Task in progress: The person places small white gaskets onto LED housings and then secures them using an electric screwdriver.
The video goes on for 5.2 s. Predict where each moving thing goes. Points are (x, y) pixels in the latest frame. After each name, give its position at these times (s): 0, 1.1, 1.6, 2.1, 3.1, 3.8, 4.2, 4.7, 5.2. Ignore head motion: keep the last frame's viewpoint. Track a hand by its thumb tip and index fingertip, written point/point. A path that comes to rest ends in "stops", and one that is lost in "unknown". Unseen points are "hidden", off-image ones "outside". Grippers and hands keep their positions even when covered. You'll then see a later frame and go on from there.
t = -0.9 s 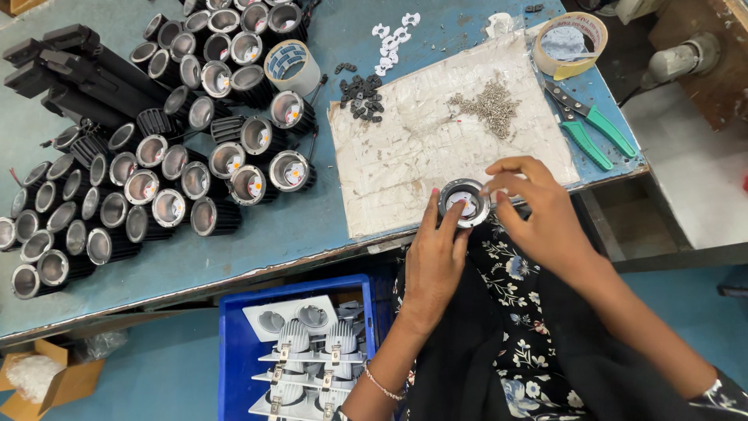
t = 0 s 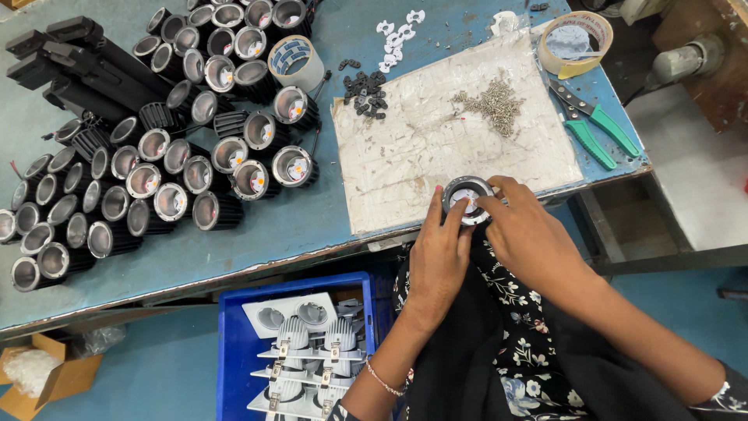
tiny silver screw: hidden hidden hidden hidden hidden (394, 154) (423, 115) (510, 11) (536, 6)
left hand: (469, 230)/(464, 197) (471, 231)/(459, 194) (454, 228)/(436, 205) (474, 235)/(472, 202) (471, 230)/(467, 209) stops
right hand: (493, 227)/(481, 199) (493, 225)/(485, 202) (491, 223)/(481, 202) (525, 192)/(511, 176) (534, 162)/(521, 156) (397, 155)/(398, 149) (423, 116)/(423, 113) (510, 8)/(512, 7) outside

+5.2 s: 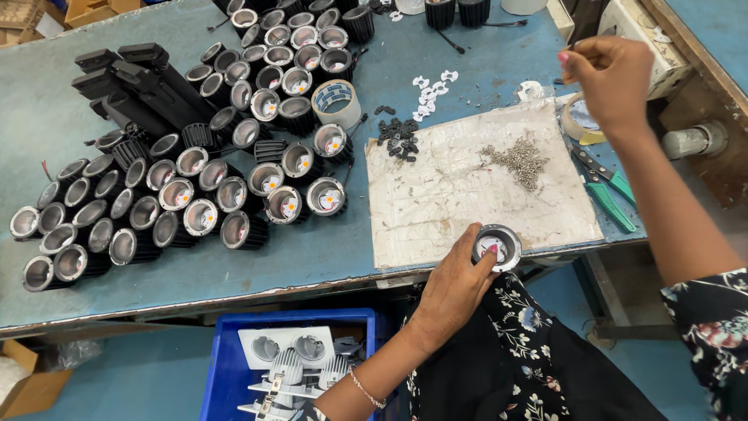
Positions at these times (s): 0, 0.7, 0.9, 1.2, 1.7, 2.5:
green electric screwdriver: (587, 16) (635, 14) (618, 22) (607, 74) (593, 138) (572, 140)
tiny silver screw: (561, 80) (587, 94) (571, 111) (552, 164) (500, 233) (487, 241)
right hand: (565, 57)/(567, 57) (599, 69)/(631, 28) (651, 6)/(644, 7) outside/(616, 53) (648, 163)/(559, 139) (581, 162)/(534, 153)

